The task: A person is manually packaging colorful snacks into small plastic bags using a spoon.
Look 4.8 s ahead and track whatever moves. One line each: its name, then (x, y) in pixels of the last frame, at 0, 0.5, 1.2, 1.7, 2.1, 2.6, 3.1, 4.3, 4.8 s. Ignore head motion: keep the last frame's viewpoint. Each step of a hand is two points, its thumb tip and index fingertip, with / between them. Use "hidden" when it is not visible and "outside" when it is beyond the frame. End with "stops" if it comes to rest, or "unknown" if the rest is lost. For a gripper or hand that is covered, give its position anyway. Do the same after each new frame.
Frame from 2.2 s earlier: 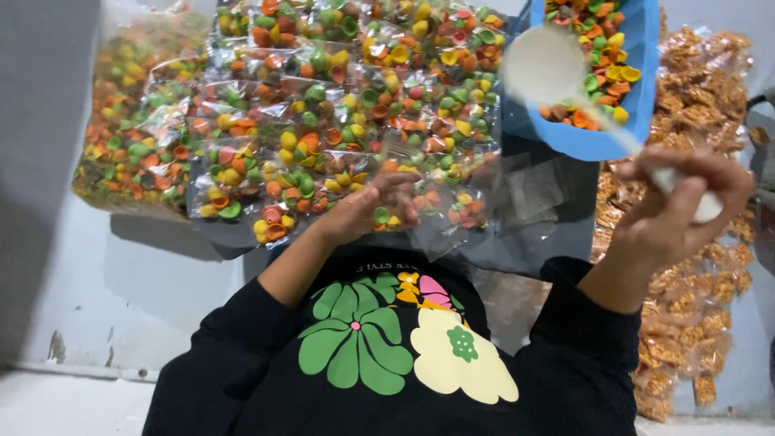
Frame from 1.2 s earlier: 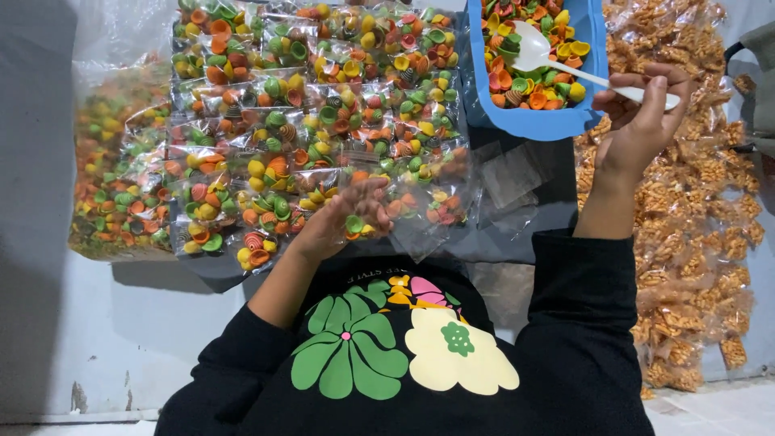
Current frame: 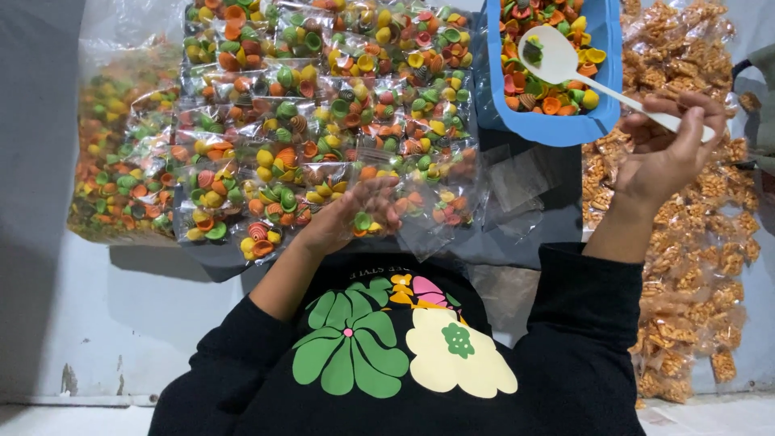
white plastic spoon: (589, 81) (481, 140) (499, 185) (513, 195) (579, 123) (585, 41) (589, 53) (496, 180) (587, 99)
small clear plastic bag: (368, 197) (368, 205) (382, 229) (410, 223) (384, 201) (381, 203) (379, 203) (365, 182) (358, 178)
left hand: (351, 193)/(397, 181) (356, 193)/(400, 182) (358, 215)/(419, 220) (351, 235)/(415, 190) (363, 211)/(374, 188) (358, 211)/(368, 188) (356, 211)/(368, 189) (356, 216)/(359, 181) (343, 208)/(354, 172)
right hand: (697, 108)/(689, 97) (603, 145)/(595, 132) (468, 256)/(467, 236) (451, 234)/(451, 226) (649, 159)/(649, 153) (623, 54)/(616, 55) (677, 63)/(660, 66) (621, 263)/(607, 237) (645, 159)/(639, 151)

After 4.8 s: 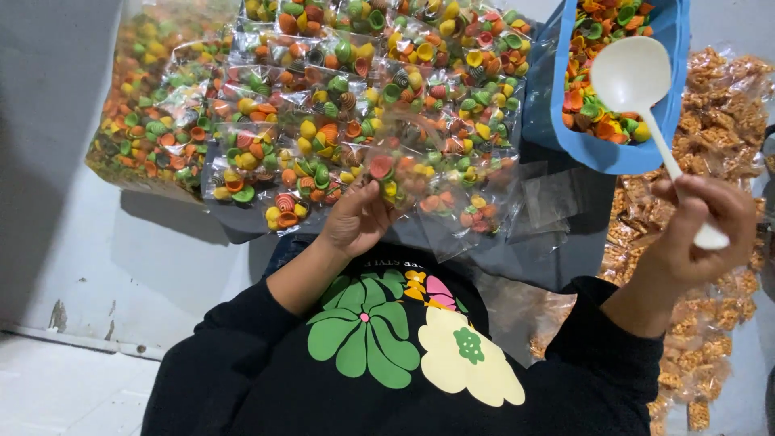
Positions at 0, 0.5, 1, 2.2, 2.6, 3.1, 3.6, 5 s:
white plastic spoon: (650, 124) (632, 108) (616, 95) stops
small clear plastic bag: (395, 163) (402, 174) (401, 174) (428, 206) (424, 205) (432, 207) (429, 206) (428, 228)
left hand: (376, 191)/(390, 157) (381, 187)/(389, 171) (383, 190)/(391, 168) (424, 227)/(425, 206) (424, 219)/(426, 196) (420, 217)/(418, 187) (420, 214)/(417, 188) (404, 208)/(416, 184)
right hand: (693, 194)/(690, 184) (639, 160)/(643, 152) (602, 172)/(644, 146) (428, 223)/(433, 210) (417, 221)/(432, 198) (421, 222)/(436, 194) (436, 215)/(433, 202) (444, 219)/(441, 217)

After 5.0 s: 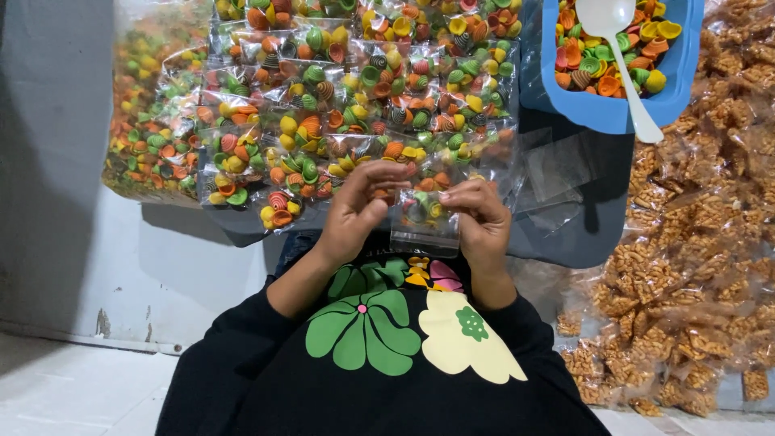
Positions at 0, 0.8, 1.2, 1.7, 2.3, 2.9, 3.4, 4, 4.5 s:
small clear plastic bag: (426, 216) (429, 194) (448, 173) (412, 198) (382, 107) outside outside hidden hidden
left hand: (394, 198)/(408, 171) (417, 212)/(427, 171) (419, 227)/(433, 183) (419, 222)/(404, 156) (387, 129)/(382, 70) (425, 15)/outside (441, 29)/outside (522, 428)/(587, 410) (477, 397)/(537, 374)
right hand: (447, 203)/(441, 203) (412, 218)/(445, 176) (443, 199)/(478, 167) (426, 215)/(448, 173) (442, 220)/(490, 177) (460, 227)/(498, 192) (469, 237)/(502, 204) unknown

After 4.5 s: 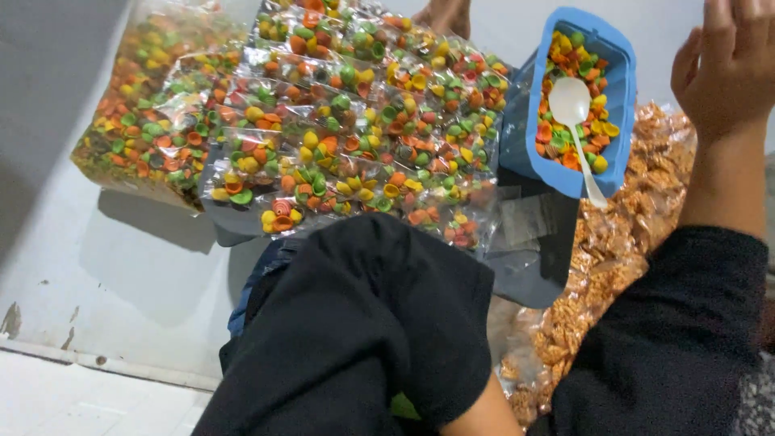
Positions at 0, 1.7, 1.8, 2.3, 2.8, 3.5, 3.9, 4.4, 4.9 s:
small clear plastic bag: (446, 240) (446, 240) (446, 240) (446, 240) (446, 240) (440, 253) (419, 251) (417, 251) (412, 250)
left hand: (474, 402)/(522, 383) (313, 68)/(307, 48) (293, 147)/(305, 144) (347, 256)/(361, 251) (416, 262)/(434, 246) (426, 272)/(424, 227) (409, 243)/(405, 216) (403, 236)/(397, 196) (403, 238)/(393, 196)
right hand: (712, 18)/outside (424, 427)/(406, 430) (439, 387)/(420, 357) (483, 244)/(507, 231) (482, 237)/(500, 223) (440, 255)/(450, 233) (434, 257)/(444, 232) (430, 262)/(443, 234) (374, 280)/(406, 241)

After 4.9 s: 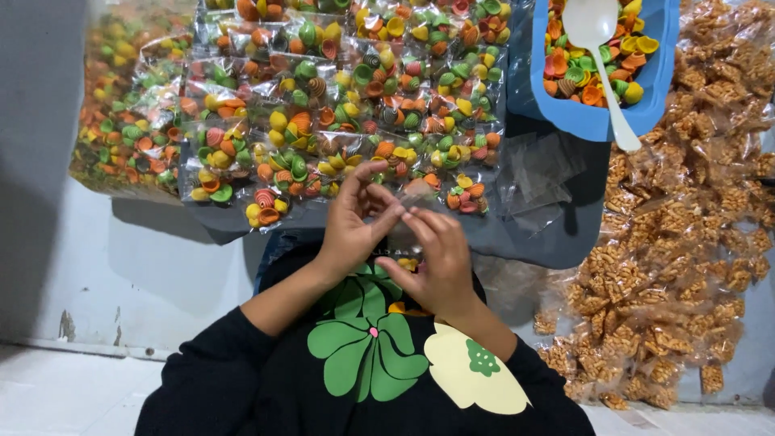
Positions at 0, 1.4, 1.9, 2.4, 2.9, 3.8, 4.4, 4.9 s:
small clear plastic bag: (408, 225) (408, 225) (414, 221) (424, 234) (430, 246) (413, 227) (419, 232) (408, 224)
left hand: (403, 209)/(387, 163) (402, 221)/(392, 225) (414, 262)/(418, 204) (410, 236)/(431, 205) (412, 296)/(422, 226) (362, 227)/(380, 191) (406, 272)/(410, 205) (355, 203)/(395, 187)
right hand: (377, 257)/(404, 214) (414, 231)/(419, 209) (406, 235)/(402, 230) (397, 239)/(396, 237) (410, 273)/(405, 256) (406, 258)/(392, 225) (408, 260)/(390, 237) (474, 226)/(487, 188)

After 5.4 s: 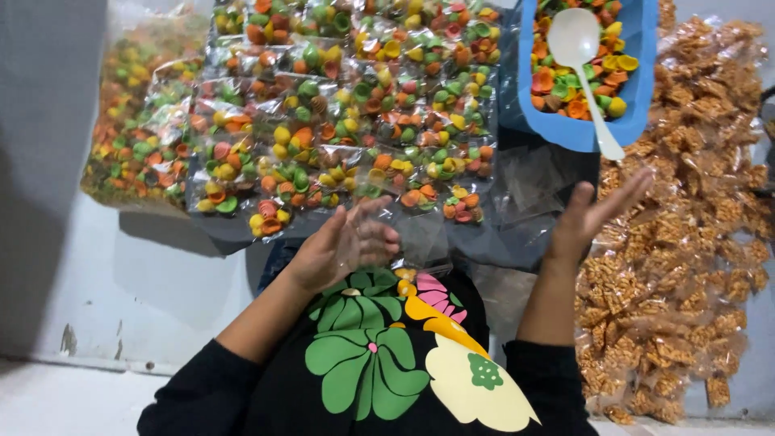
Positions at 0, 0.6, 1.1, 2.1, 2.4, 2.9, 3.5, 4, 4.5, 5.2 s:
white plastic spoon: (582, 76) (621, 83) (632, 107) (632, 110) (600, 132) (491, 190) (456, 193) (528, 204) (448, 263) (481, 237)
small clear plastic bag: (394, 236) (388, 234) (387, 231) (388, 235) (398, 237) (397, 240) (389, 236) (388, 237) (395, 254) (415, 212)
left hand: (341, 204)/(389, 200) (335, 204)/(384, 199) (336, 205)/(383, 198) (341, 211)/(383, 202) (357, 210)/(395, 202) (361, 213)/(405, 207) (363, 210)/(407, 209) (361, 208)/(412, 204) (382, 232)/(426, 218) (384, 209)/(394, 185)
right hand: (589, 189)/(645, 171) (652, 140)/(651, 112) (716, 150)/(696, 136) (737, 160)/(711, 149) (738, 189)/(699, 173) (632, 204)/(600, 198) (596, 241)/(570, 220) (668, 277)/(692, 279) (423, 262)/(417, 222) (448, 217)/(448, 213)

